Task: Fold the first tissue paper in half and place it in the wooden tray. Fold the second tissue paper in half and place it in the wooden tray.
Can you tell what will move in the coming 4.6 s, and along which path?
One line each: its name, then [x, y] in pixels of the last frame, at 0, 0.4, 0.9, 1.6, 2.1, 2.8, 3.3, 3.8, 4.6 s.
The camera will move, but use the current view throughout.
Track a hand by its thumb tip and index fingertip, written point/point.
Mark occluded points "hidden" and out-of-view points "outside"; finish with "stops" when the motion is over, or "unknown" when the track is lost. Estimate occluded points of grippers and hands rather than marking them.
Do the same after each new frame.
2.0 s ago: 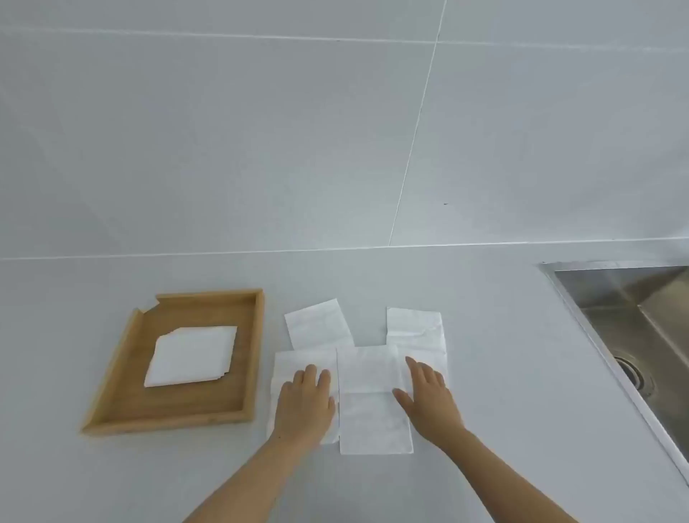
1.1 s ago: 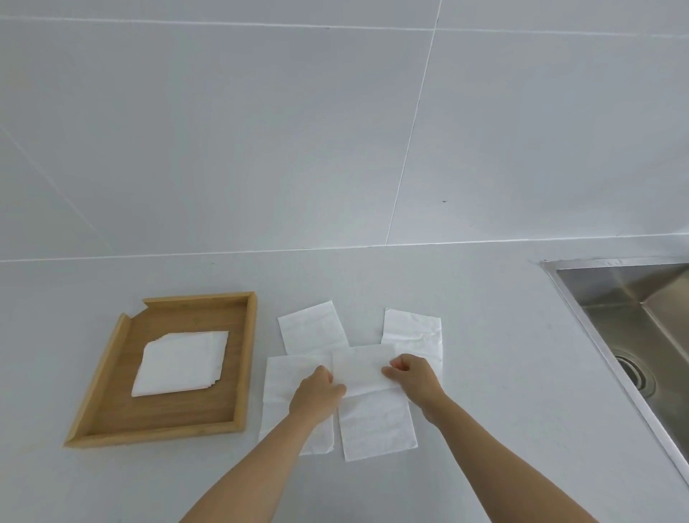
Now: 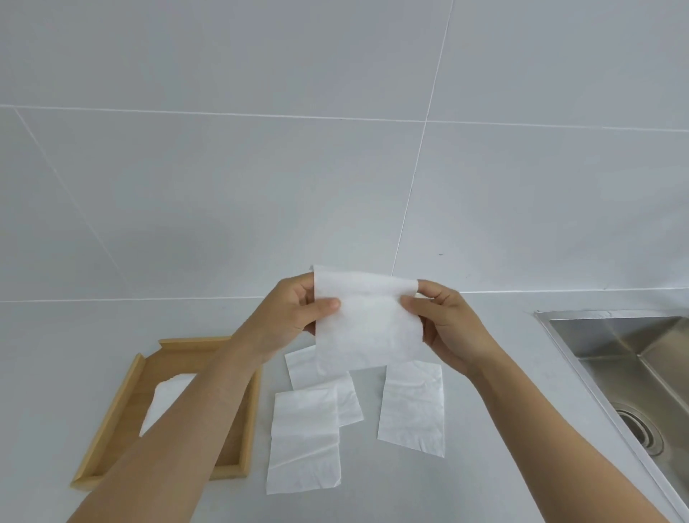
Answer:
white tissue paper: [367, 317] [368, 306] [345, 312] [189, 381] [179, 403] [173, 403] stops
white tissue paper: [305, 440] [305, 440] [305, 440] [305, 440] [305, 440] [305, 440] [305, 440] [300, 440] [322, 294]
left hand: [341, 301]/[354, 289] [322, 294]/[345, 304] [319, 303]/[329, 282] [163, 395]/[169, 364] [155, 413]/[164, 385] [222, 379]/[229, 363] [274, 423]/[271, 421] [278, 420]/[272, 423] [302, 274]/[298, 281]
right hand: [397, 299]/[383, 293] [408, 294]/[398, 304] [381, 297]/[369, 293] [220, 386]/[219, 365] [210, 408]/[213, 397] [256, 378]/[262, 353] [332, 424]/[344, 405] [323, 429]/[333, 428] [344, 296]/[341, 290]

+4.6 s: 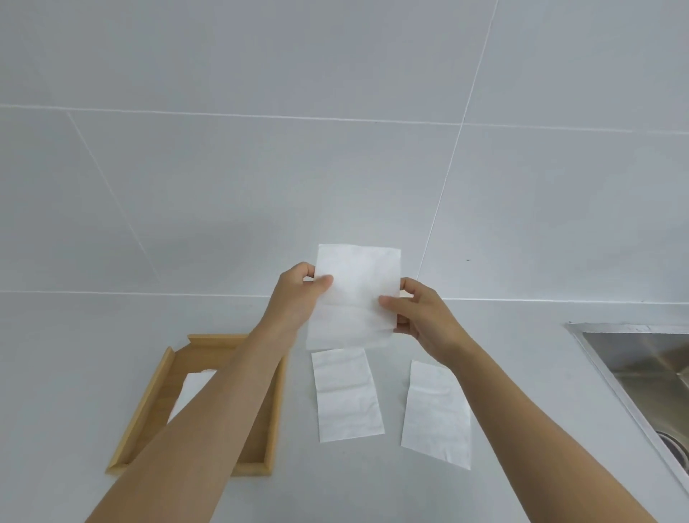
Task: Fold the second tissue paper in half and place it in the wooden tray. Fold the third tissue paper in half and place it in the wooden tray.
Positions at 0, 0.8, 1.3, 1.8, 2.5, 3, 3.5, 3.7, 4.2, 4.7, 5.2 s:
white tissue paper: [354, 297] [391, 295] [347, 309] [233, 347] [200, 395] [217, 390] stops
white tissue paper: [347, 394] [347, 394] [347, 394] [347, 394] [347, 394] [347, 394] [347, 394] [347, 388] [352, 375] [363, 307] [377, 282]
left hand: [335, 275]/[331, 282] [343, 274]/[366, 280] [313, 269]/[331, 286] [227, 349]/[235, 317] [186, 402]/[193, 373] [249, 361]/[250, 345] [312, 382]/[312, 386] [323, 379]/[316, 383] [326, 360]/[324, 361] [345, 298]/[350, 289] [341, 272]/[361, 270]
right hand: [376, 299]/[374, 293] [413, 280]/[411, 280] [403, 282]/[387, 289] [274, 346]/[267, 326] [238, 395]/[235, 374] [282, 367]/[284, 341] [365, 374]/[376, 361] [364, 379]/[375, 376] [365, 360]/[373, 359] [380, 291]/[376, 292] [408, 274]/[401, 275]

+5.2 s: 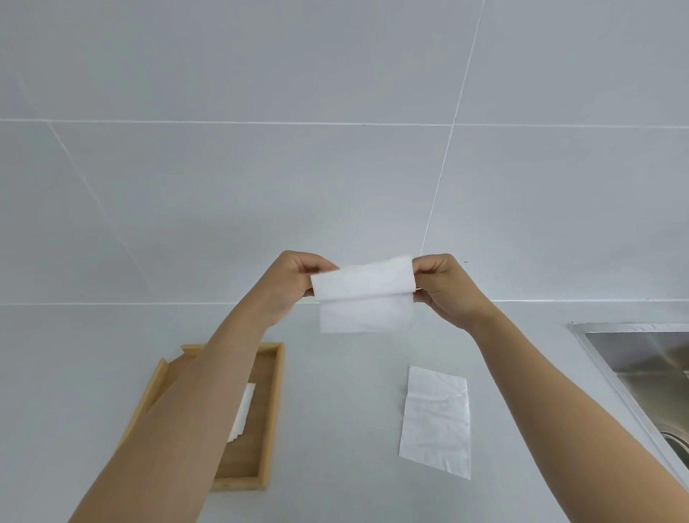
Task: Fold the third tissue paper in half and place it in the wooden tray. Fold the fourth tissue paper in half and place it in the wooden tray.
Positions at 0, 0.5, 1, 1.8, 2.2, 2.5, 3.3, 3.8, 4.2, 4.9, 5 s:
white tissue paper: [365, 295] [339, 303] [226, 355] [199, 411] [216, 411] stops
wrinkled white tissue paper: [436, 421] [436, 421] [436, 421] [436, 421] [436, 421] [436, 421] [436, 421] [438, 387] [435, 305] [411, 267] [401, 267]
left hand: [329, 283]/[348, 284] [310, 285]/[320, 279] [204, 359]/[216, 325] [173, 416]/[182, 387] [224, 378]/[223, 353] [323, 373]/[317, 357] [417, 398]/[408, 399] [417, 365]/[417, 362] [408, 292]/[415, 288] [359, 238]/[385, 242] [354, 229]/[378, 237]
right hand: [399, 284]/[390, 288] [375, 277]/[362, 285] [258, 358]/[257, 334] [232, 417]/[235, 386] [262, 389]/[272, 356] [364, 386]/[377, 363] [455, 418]/[472, 422] [459, 376]/[465, 377] [453, 290]/[455, 296] [451, 252]/[437, 249] [447, 246]/[427, 249]

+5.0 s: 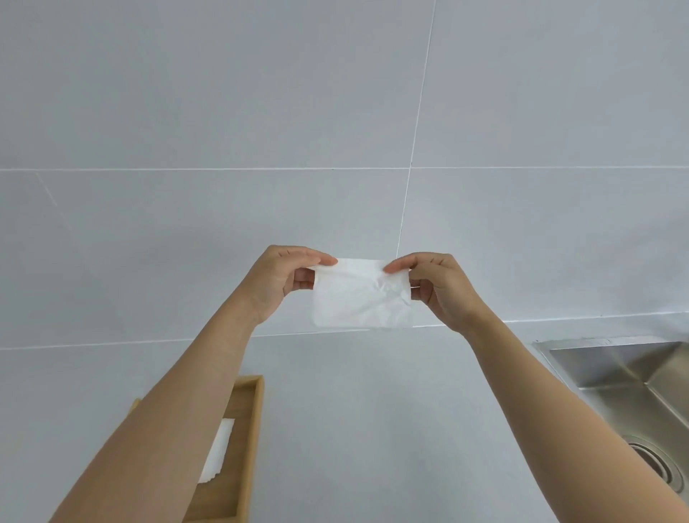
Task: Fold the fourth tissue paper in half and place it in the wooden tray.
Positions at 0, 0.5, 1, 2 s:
wrinkled white tissue paper: [362, 293] [247, 347] [174, 442] [177, 452]
left hand: [320, 262]/[340, 268] [223, 350]/[233, 313] [140, 449]/[160, 410] [143, 453]/[151, 424]
right hand: [404, 273]/[384, 277] [277, 359]/[272, 327] [202, 445]/[206, 409] [208, 459]/[217, 427]

